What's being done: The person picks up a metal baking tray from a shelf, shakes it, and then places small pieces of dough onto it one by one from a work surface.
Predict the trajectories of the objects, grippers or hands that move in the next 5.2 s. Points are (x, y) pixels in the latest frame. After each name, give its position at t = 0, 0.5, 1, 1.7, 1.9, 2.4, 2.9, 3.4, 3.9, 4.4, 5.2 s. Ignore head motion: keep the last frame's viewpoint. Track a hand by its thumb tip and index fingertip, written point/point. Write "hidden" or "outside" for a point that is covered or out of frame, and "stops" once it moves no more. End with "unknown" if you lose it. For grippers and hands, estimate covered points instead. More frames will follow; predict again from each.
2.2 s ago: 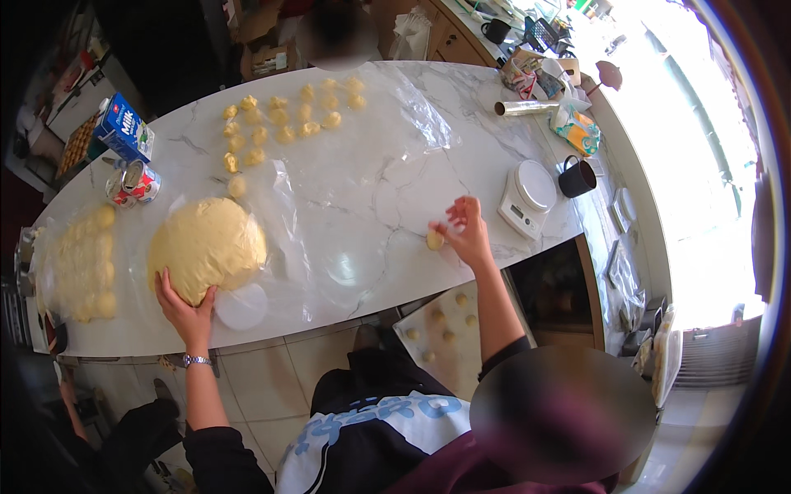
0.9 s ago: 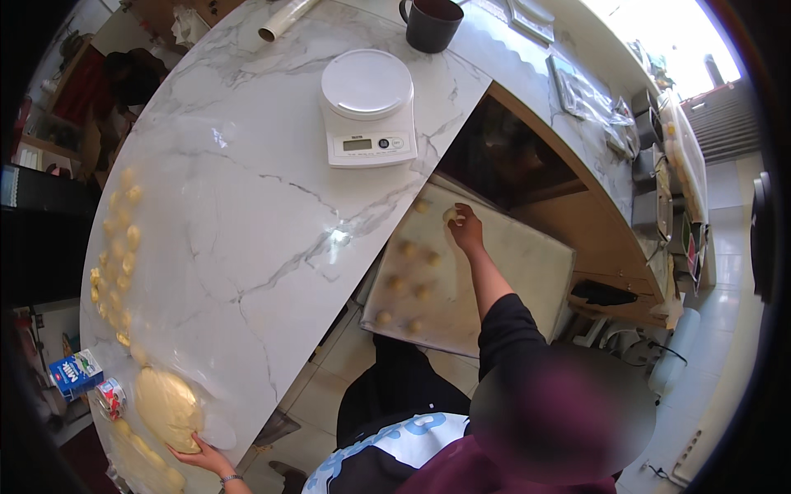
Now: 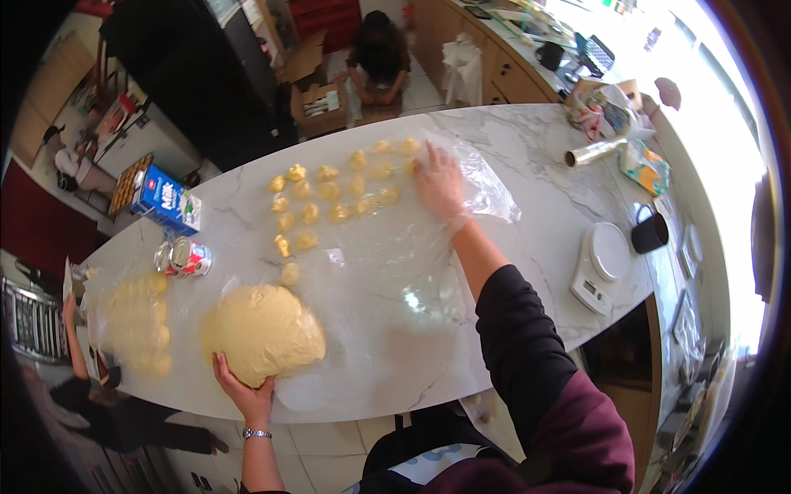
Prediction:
small dough ball: (413, 165) (432, 181) (475, 335) (489, 286) (497, 346) (488, 324) (479, 302) (494, 331) (494, 343) (499, 329) (497, 431)
small dough ball: (409, 146) (430, 170) (429, 318) stops
clear plastic sheet: (433, 194) (413, 184) (425, 185) stops
left hand: (271, 372)/(220, 354) (274, 370)/(222, 352) (274, 363)/(223, 346) (277, 360)/(226, 343) (276, 362)/(224, 347) (280, 357)/(227, 342) (276, 360)/(224, 344) (271, 359)/(221, 343) (268, 360)/(219, 344) (268, 355)/(221, 340) (252, 339)/(211, 323)
right hand: (418, 169)/(428, 147) (428, 173)/(430, 161) (458, 346)/(459, 336) (480, 284)/(487, 276) (487, 329)/(495, 326) (503, 293)/(507, 289) (475, 299)/(483, 293) (484, 326)/(491, 305) (489, 328)/(493, 321) (492, 333)/(508, 300) (490, 431)/(501, 423)

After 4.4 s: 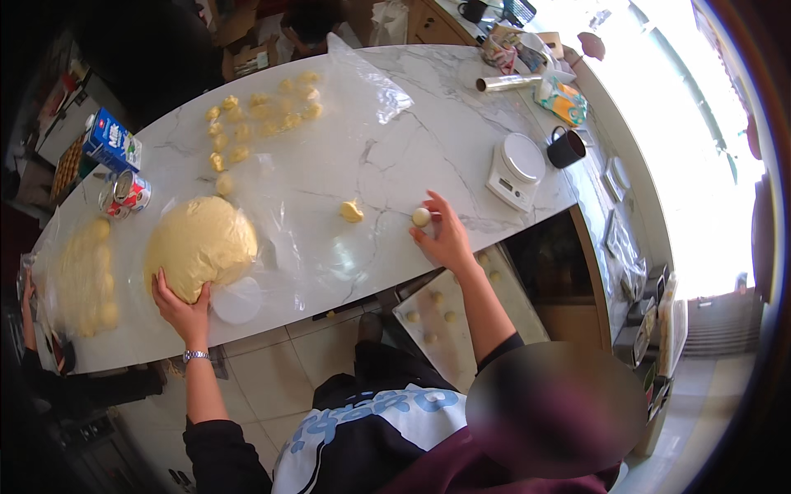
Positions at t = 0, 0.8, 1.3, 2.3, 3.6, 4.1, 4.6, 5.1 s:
small dough ball: (421, 217) (445, 354) hidden hidden hidden hidden hidden hidden
small dough ball: (352, 211) (352, 211) (352, 211) (379, 228) (432, 216) (414, 211) (411, 215) (409, 218)
left hand: (205, 279)/(160, 266) (190, 267)/(150, 254) (205, 295)/(162, 292) (206, 307)/(164, 304) (205, 303)/(164, 299) (203, 303)/(163, 299) (208, 301)/(167, 296) (200, 305)/(162, 300)
right hand: (417, 231)/(427, 196) (438, 356)/(448, 347) (374, 226)/(372, 212) (382, 225)/(386, 217) (418, 212)/(423, 206) (418, 217)/(424, 184) (407, 194)/(411, 186) (402, 221)/(408, 202)

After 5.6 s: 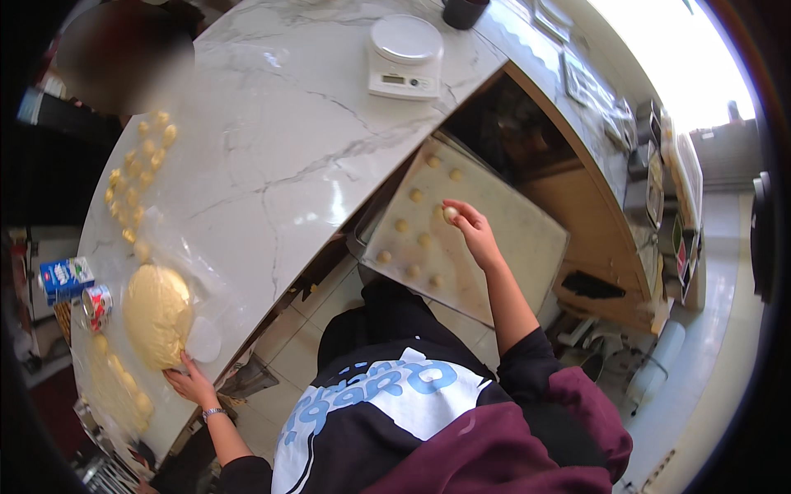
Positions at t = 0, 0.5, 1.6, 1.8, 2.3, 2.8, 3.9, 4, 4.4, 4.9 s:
small dough ball: (450, 214) (454, 251) hidden hidden hidden hidden hidden hidden hidden hidden
small dough ball: (169, 133) (169, 133) (169, 133) (170, 137) (288, 193) hidden hidden hidden hidden (284, 210)
clear plastic sheet: hidden hidden (189, 116) (187, 112) (205, 114) stops
left hand: (182, 354)/(161, 365) (177, 352)/(157, 360) (201, 346)/(171, 364) (201, 342)/(170, 359) (202, 343)/(170, 361) (199, 338)/(170, 355) (198, 340)/(169, 357) (199, 340)/(169, 357) (198, 342)/(170, 358) (197, 347)/(169, 363)
right hand: (444, 221)/(443, 203) (451, 251)/(459, 237) (203, 142)/(200, 128) (191, 133)/(187, 115) (306, 178)/(306, 162) (293, 140)/(292, 131) (307, 150)/(308, 143) (286, 156)/(288, 148) (286, 161)/(288, 152) (297, 191)/(297, 181)

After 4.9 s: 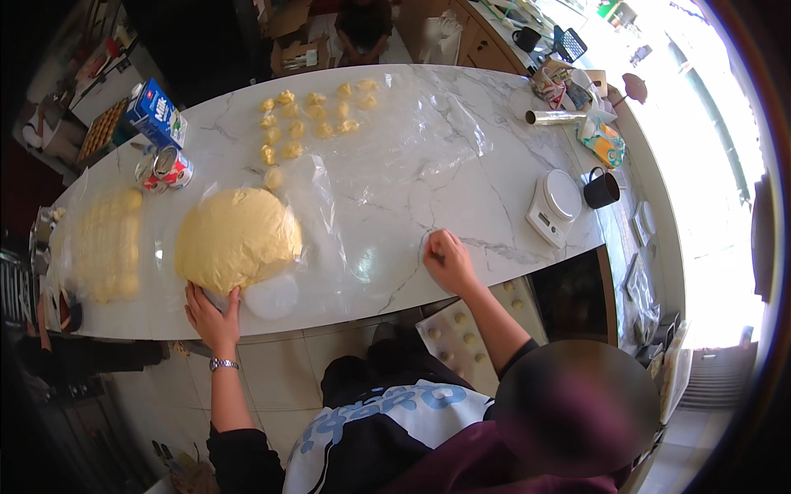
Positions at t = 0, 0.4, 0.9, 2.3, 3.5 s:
small dough ball: (436, 254) (448, 244) (534, 328) hidden hidden
small dough ball: (349, 126) (349, 126) hidden (372, 120) (457, 229)
left hand: (235, 290)/(193, 279) (229, 287)/(190, 276) (207, 282)/(179, 272) (243, 294)/(199, 279) (244, 287)/(200, 276)
right hand: (435, 245)/(444, 239) (439, 245)/(447, 228) (530, 329)/(531, 318) (368, 138)/(365, 122) (444, 225)/(451, 220)

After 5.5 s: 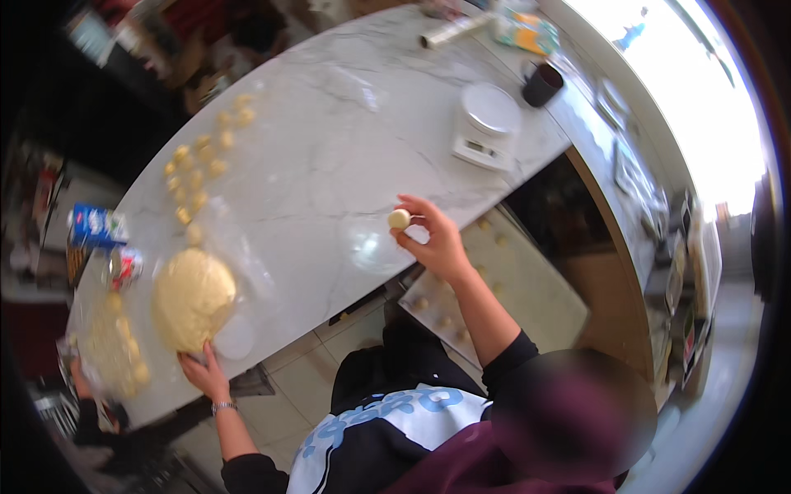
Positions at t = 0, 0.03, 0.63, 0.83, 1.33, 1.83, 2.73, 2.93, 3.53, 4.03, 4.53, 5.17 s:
small dough ball: (399, 219) (422, 219) (516, 265) stops
small dough ball: (246, 116) (246, 116) (246, 116) (246, 116) (246, 116) (244, 122) (342, 241) (348, 255) (330, 238) hidden hidden hidden
small dough piece: (245, 100) (245, 100) (245, 100) (245, 100) (245, 100) (241, 108) (314, 225) stops
left hand: (205, 344)/(180, 344) (202, 347)/(180, 348) (181, 353)/(166, 352) (185, 353)/(170, 353) (217, 353)/(185, 356) (229, 356)/(192, 360) (214, 345)/(186, 350) stops
right hand: (400, 234)/(403, 198) (423, 234)/(429, 202) (507, 268)/(517, 258) (521, 261)/(531, 252) (297, 199)/(293, 170) (250, 116)/(245, 103) (344, 248)/(339, 234) (343, 261)/(348, 248) (340, 234)/(343, 227) (364, 245)/(366, 239) (384, 203)/(385, 196) (374, 237)/(378, 228)

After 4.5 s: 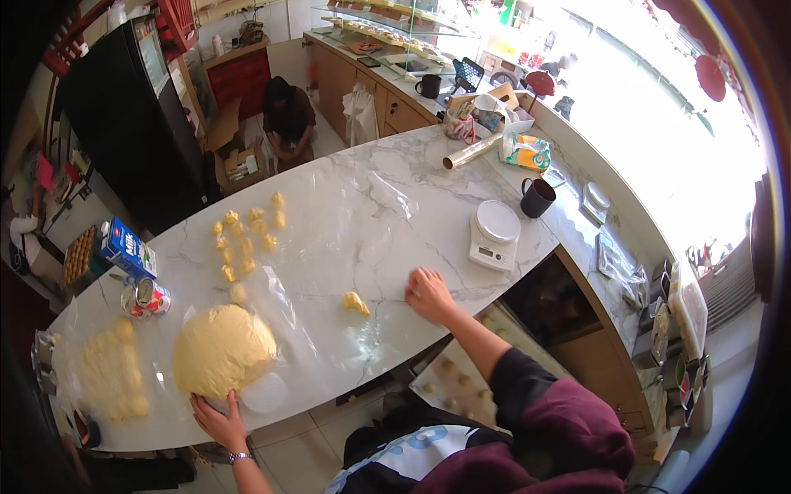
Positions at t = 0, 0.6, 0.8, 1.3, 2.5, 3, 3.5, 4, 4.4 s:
small dough ball: hidden hidden hidden hidden (410, 312) (504, 358) (479, 430) hidden hidden
small dough piece: (355, 303) (355, 303) (355, 303) (355, 303) (355, 303) (355, 303) (355, 303) (355, 303) (380, 341)
right hand: (406, 293)/(408, 287) (396, 321)/(401, 312) (405, 289)/(409, 283) (390, 309)/(395, 302) (395, 319)/(398, 301) (495, 369)/(497, 352) (471, 436)/(480, 425) (373, 314)/(371, 307) (378, 326)/(381, 317)

